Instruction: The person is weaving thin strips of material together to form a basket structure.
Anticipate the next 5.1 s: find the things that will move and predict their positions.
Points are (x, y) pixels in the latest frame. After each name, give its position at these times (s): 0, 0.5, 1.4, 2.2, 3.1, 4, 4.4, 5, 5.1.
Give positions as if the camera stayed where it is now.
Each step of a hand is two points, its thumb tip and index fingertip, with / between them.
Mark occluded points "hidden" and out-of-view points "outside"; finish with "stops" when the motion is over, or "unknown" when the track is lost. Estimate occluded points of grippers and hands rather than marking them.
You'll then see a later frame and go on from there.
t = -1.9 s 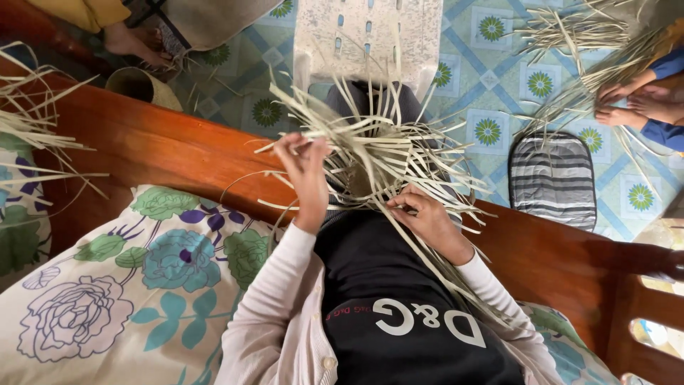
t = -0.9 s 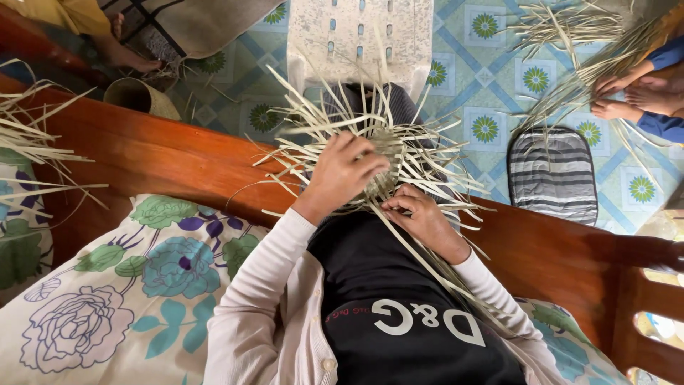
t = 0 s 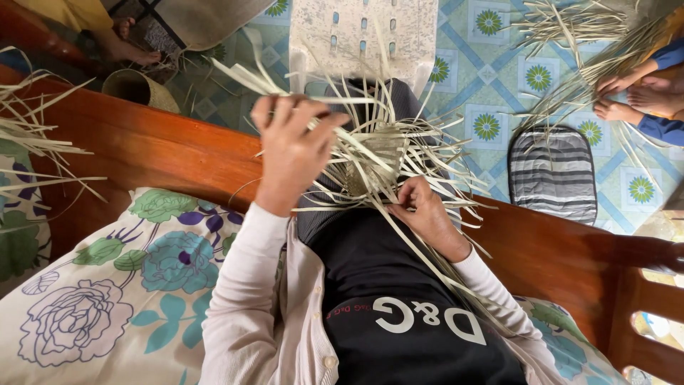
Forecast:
left hand: (326, 123)/(344, 122) (320, 205)/(312, 178) (380, 189)/(371, 195) (382, 188)/(380, 192) (377, 187)/(380, 188) (380, 181)/(382, 181) (380, 189)/(384, 186) (391, 190)/(389, 190) (390, 190)/(388, 192)
right hand: (390, 205)/(403, 190) (395, 208)/(391, 173) (404, 188)/(403, 172) (380, 186)/(380, 179) (389, 198)/(377, 196) (391, 189)/(387, 184) (386, 184)/(388, 180) stops

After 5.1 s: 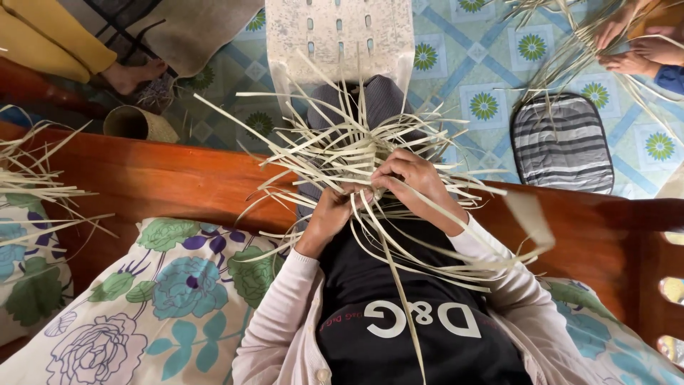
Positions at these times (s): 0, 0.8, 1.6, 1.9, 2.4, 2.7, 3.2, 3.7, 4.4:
left hand: (377, 189)/(376, 192) (378, 179)/(365, 193) (359, 181)/(359, 190) (355, 197)/(356, 194) (361, 198)/(360, 196) (357, 201)/(354, 198) (364, 193)/(361, 202) (367, 192)/(367, 199) (366, 190)/(372, 189)
right hand: (372, 179)/(375, 177) (402, 191)/(406, 123) (470, 194)/(462, 200) (377, 189)/(366, 191) (364, 197)/(374, 201) (370, 191)/(366, 184) (384, 206)/(393, 193) (377, 197)/(374, 197) (380, 197)/(376, 202)

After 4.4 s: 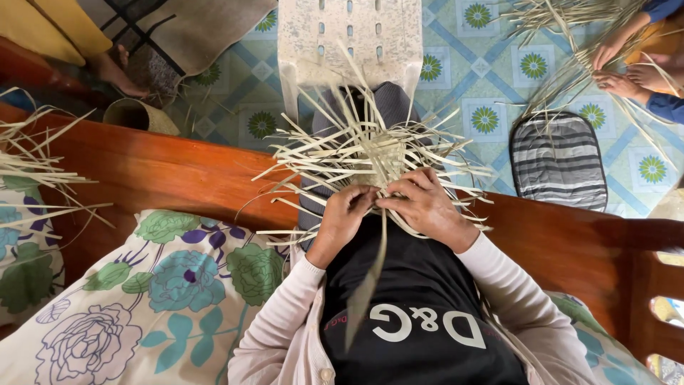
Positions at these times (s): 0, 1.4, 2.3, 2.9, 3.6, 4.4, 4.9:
left hand: (371, 193)/(377, 192) (373, 188)/(374, 192) (384, 194)/(378, 203) (387, 192)/(380, 204) (382, 206)/(371, 200) (374, 196)/(373, 197) (370, 204)/(367, 200)
right hand: (385, 200)/(382, 205) (394, 220)/(395, 220) (393, 207)/(397, 210) (401, 194)/(400, 191) (389, 212)/(404, 188) (389, 214)/(393, 178) (380, 189)/(368, 184)

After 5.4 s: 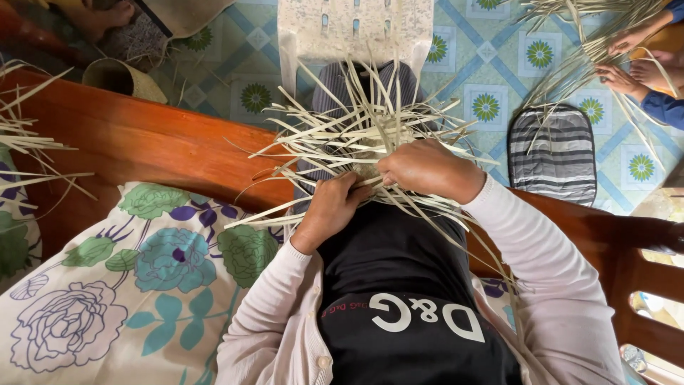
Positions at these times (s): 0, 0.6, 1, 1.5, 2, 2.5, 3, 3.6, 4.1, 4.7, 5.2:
left hand: (370, 189)/(362, 185) (368, 194)/(359, 190) (382, 176)/(378, 180) (376, 180)/(374, 186) (377, 183)/(377, 186) (377, 183)/(380, 184) (377, 190)/(371, 173) (372, 192)/(369, 171) (373, 180)/(376, 186) (372, 178)/(374, 183) (378, 182)/(379, 182)
right hand: (385, 177)/(396, 186) (392, 182)/(386, 179) (393, 193)/(398, 183) (407, 188)/(408, 171) (412, 178)/(407, 177) (390, 194)/(391, 172) (385, 185)/(382, 182) (391, 183)/(395, 185) (403, 204)/(392, 202) (392, 165)/(394, 162) (378, 175)/(389, 171)

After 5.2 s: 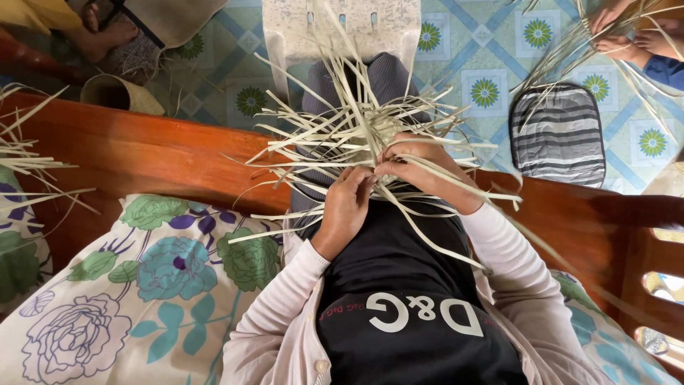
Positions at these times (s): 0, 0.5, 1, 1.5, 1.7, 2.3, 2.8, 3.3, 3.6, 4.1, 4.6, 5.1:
left hand: (373, 178)/(374, 178) (374, 184)/(373, 166) (371, 187)/(366, 177) (377, 171)/(374, 171) (372, 165)/(369, 170) (360, 168)/(363, 175) (370, 176)/(372, 179) (375, 178)/(377, 178) (382, 174)/(386, 165) (380, 174)/(381, 172) (384, 168)/(390, 161) (393, 167)/(391, 161)
right hand: (371, 171)/(382, 167) (377, 179)/(380, 168) (383, 180)/(384, 176) (395, 181)/(385, 172) (389, 176)/(382, 166) (392, 156)/(388, 148) (391, 181)/(390, 158) (384, 182)/(388, 178) (392, 169)/(391, 167) (402, 174)/(397, 174) (397, 171)/(400, 169) (392, 158)/(400, 141)

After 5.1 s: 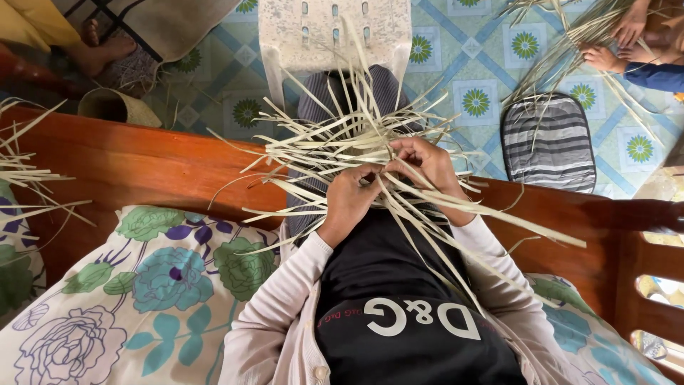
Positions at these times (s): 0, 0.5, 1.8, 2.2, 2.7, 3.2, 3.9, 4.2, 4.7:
partly woven straw basket with loose strips: (376, 153) (377, 155) (371, 153) (364, 158) (361, 160) (369, 156) (374, 152) stops
left hand: (385, 175)/(384, 169) (384, 172)/(381, 171) (381, 164)/(373, 193) (354, 183)/(346, 187) (345, 169)/(340, 161) (372, 178)/(374, 178) (372, 181)/(373, 181) (368, 171)/(374, 174) (376, 175)/(378, 168)
right hand: (385, 166)/(392, 150) (408, 205)/(398, 214) (396, 183)/(392, 166) (389, 185)/(380, 163) (390, 185)/(381, 163) (399, 182)/(385, 171) (373, 172)/(383, 173) (382, 186)/(378, 182) (373, 169)/(378, 165)

